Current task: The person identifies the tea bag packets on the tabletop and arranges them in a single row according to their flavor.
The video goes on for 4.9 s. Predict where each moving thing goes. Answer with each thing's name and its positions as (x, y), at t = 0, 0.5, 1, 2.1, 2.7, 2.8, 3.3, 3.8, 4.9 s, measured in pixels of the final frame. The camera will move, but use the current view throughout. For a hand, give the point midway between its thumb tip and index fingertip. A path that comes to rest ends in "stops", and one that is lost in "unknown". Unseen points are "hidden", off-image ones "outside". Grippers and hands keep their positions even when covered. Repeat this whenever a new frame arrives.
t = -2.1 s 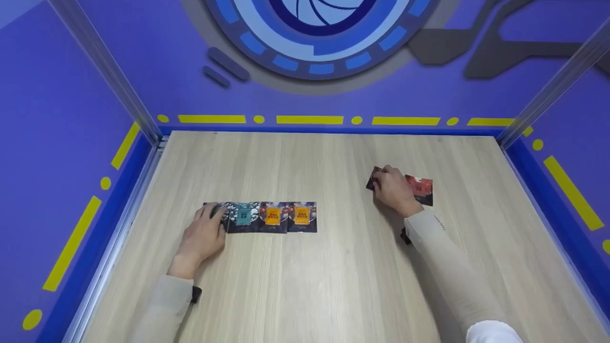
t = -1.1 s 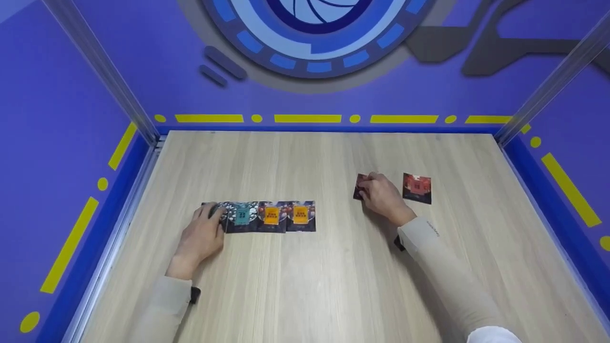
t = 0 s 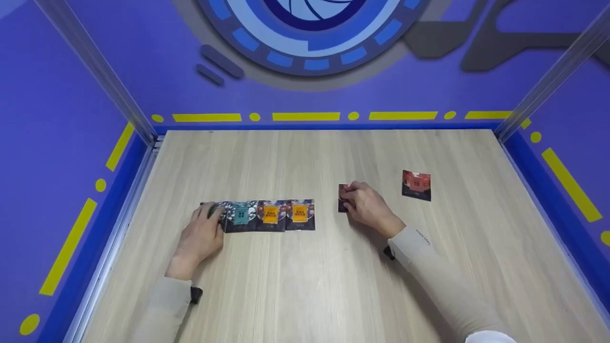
pinkish-red and black tea bag packet: (353, 198) (348, 202) (346, 205) (331, 214) stops
right hand: (346, 204) (342, 208) (340, 210) (324, 218) (323, 217) (323, 216) (337, 210) (364, 198) (406, 186)

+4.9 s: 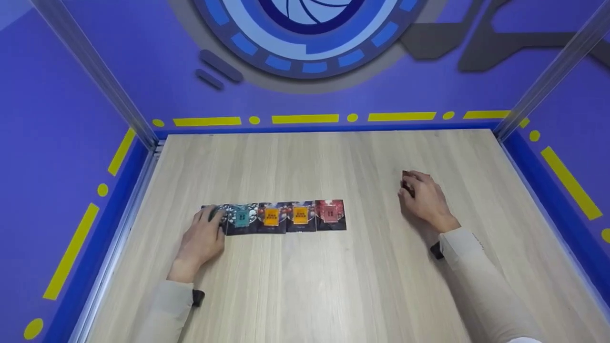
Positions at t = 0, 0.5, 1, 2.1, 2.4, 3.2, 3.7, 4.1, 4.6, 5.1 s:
red and black tea bag packet: (417, 186) (416, 186) (414, 187) (403, 193) (400, 196) (390, 200) (383, 203) (379, 204) (374, 207) (368, 210)
right hand: (405, 187) (411, 187) (409, 190) (398, 197) (395, 199) (383, 204) (376, 207) (372, 209) (367, 212) (361, 214)

